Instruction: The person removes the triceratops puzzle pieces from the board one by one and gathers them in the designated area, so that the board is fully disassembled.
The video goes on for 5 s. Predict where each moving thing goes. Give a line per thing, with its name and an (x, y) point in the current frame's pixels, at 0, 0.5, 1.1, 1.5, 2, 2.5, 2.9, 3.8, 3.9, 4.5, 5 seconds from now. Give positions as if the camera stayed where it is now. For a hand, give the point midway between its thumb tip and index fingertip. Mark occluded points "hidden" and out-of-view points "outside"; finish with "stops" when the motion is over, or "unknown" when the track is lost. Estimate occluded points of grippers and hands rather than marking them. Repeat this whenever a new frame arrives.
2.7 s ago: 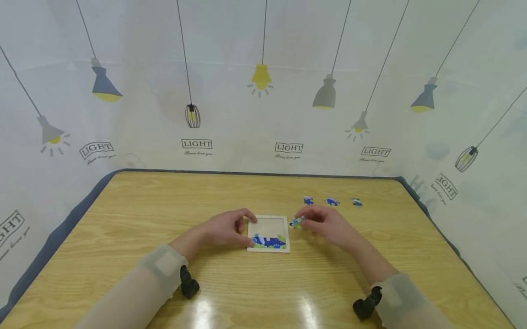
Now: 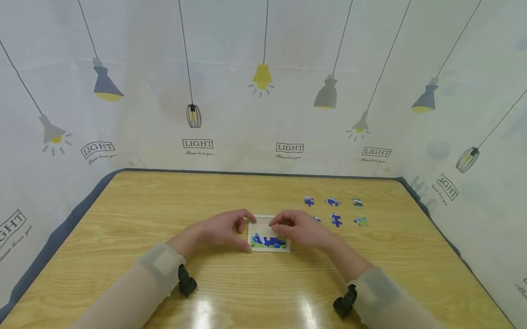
blue and green corner puzzle piece: (257, 241) (257, 241) (258, 238) (261, 234) (300, 238) (318, 238) (317, 238) hidden hidden hidden hidden
right hand: (272, 225) (260, 235) (260, 230) (264, 224) (298, 227) (315, 231) (314, 233) (274, 233) (270, 235) (270, 239) (270, 239)

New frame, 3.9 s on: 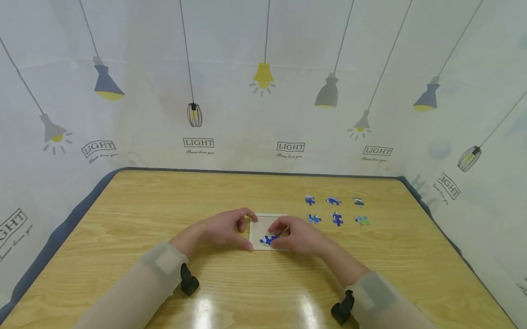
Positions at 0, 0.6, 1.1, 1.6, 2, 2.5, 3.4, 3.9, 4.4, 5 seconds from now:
dark blue puzzle piece: (269, 240) (270, 240) (270, 240) (271, 239) (273, 234) (336, 234) (343, 238) stops
right hand: (271, 234) (271, 238) (271, 238) (269, 236) (275, 229) (331, 226) (340, 234) (339, 235) (324, 229) (281, 236)

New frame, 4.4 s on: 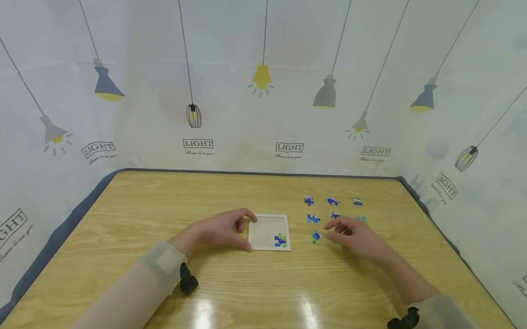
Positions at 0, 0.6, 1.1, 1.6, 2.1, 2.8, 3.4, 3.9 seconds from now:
blue, white and green corner puzzle piece: (281, 240) (281, 240) (280, 240) (281, 238) (309, 234) (369, 243) stops
right hand: (322, 229) (280, 236) (280, 237) (280, 235) (306, 224) (365, 234) stops

